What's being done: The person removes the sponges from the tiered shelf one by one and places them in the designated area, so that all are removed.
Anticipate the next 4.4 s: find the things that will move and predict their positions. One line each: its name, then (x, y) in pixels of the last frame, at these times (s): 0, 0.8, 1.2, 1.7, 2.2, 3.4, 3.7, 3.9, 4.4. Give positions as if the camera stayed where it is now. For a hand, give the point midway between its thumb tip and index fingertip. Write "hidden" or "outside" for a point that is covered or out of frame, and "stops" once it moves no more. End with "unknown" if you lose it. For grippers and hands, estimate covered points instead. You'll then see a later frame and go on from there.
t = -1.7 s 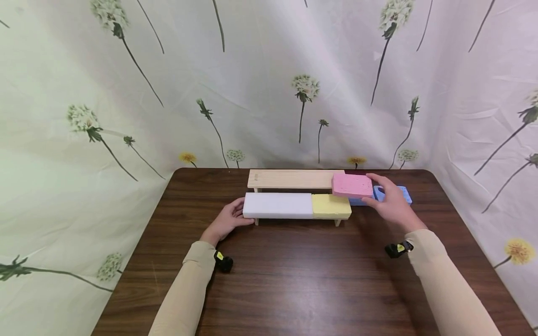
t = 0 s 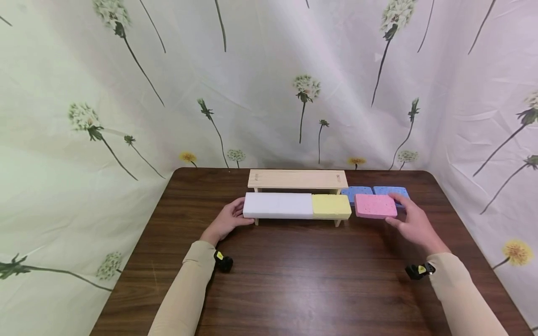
pink sponge: (376, 205) (372, 215) (369, 220) (366, 221) (365, 221) (364, 215) stops
right hand: (376, 207) (372, 216) (370, 219) (366, 221) (365, 221) (363, 216) (363, 216) (364, 215) (358, 210)

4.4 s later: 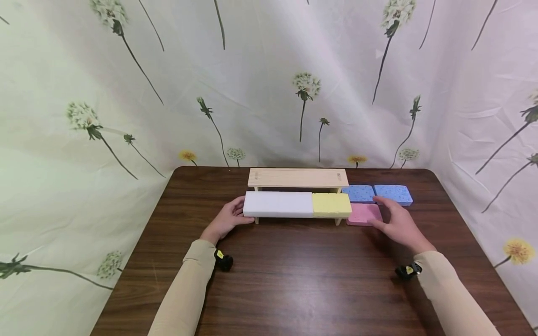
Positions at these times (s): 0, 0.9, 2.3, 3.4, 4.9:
yellow sponge: (331, 204) (331, 204) (332, 205) (340, 206) (360, 209)
right hand: (359, 208) (336, 204) (331, 204) (339, 206) (359, 209)

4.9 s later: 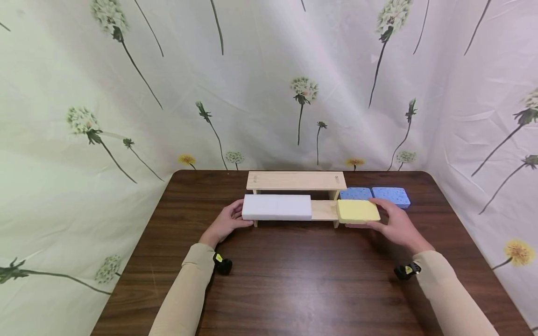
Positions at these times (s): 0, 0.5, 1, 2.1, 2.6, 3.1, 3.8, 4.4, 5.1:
yellow sponge: (358, 211) (366, 212) (372, 213) (391, 214) (400, 215) stops
right hand: (357, 211) (366, 212) (372, 213) (392, 215) (400, 215) stops

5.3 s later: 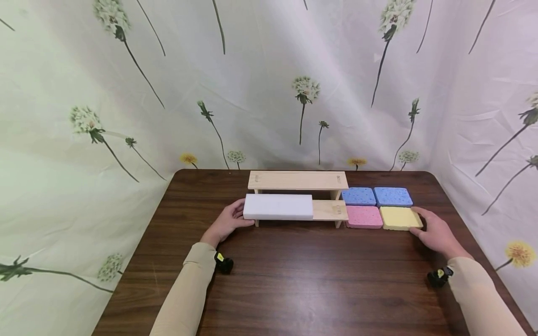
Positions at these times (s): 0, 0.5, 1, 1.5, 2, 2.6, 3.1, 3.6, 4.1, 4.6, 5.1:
right hand: (401, 219) (401, 218) (394, 210) (373, 206) (355, 203) (332, 205) (316, 206) (306, 206) (300, 206) stops

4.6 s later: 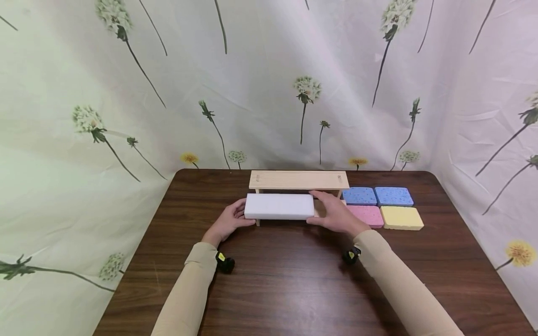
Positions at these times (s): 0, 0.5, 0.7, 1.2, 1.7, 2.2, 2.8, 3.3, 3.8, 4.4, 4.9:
white sponge: (297, 206) (297, 207) (298, 206) (299, 207) (304, 209) (310, 208) (322, 207) (330, 207) (338, 207) (350, 209) (359, 212)
right hand: (298, 206) (298, 206) (299, 206) (301, 207) (305, 209) (311, 209) (323, 209) (331, 209) (339, 209) (351, 212) (360, 215)

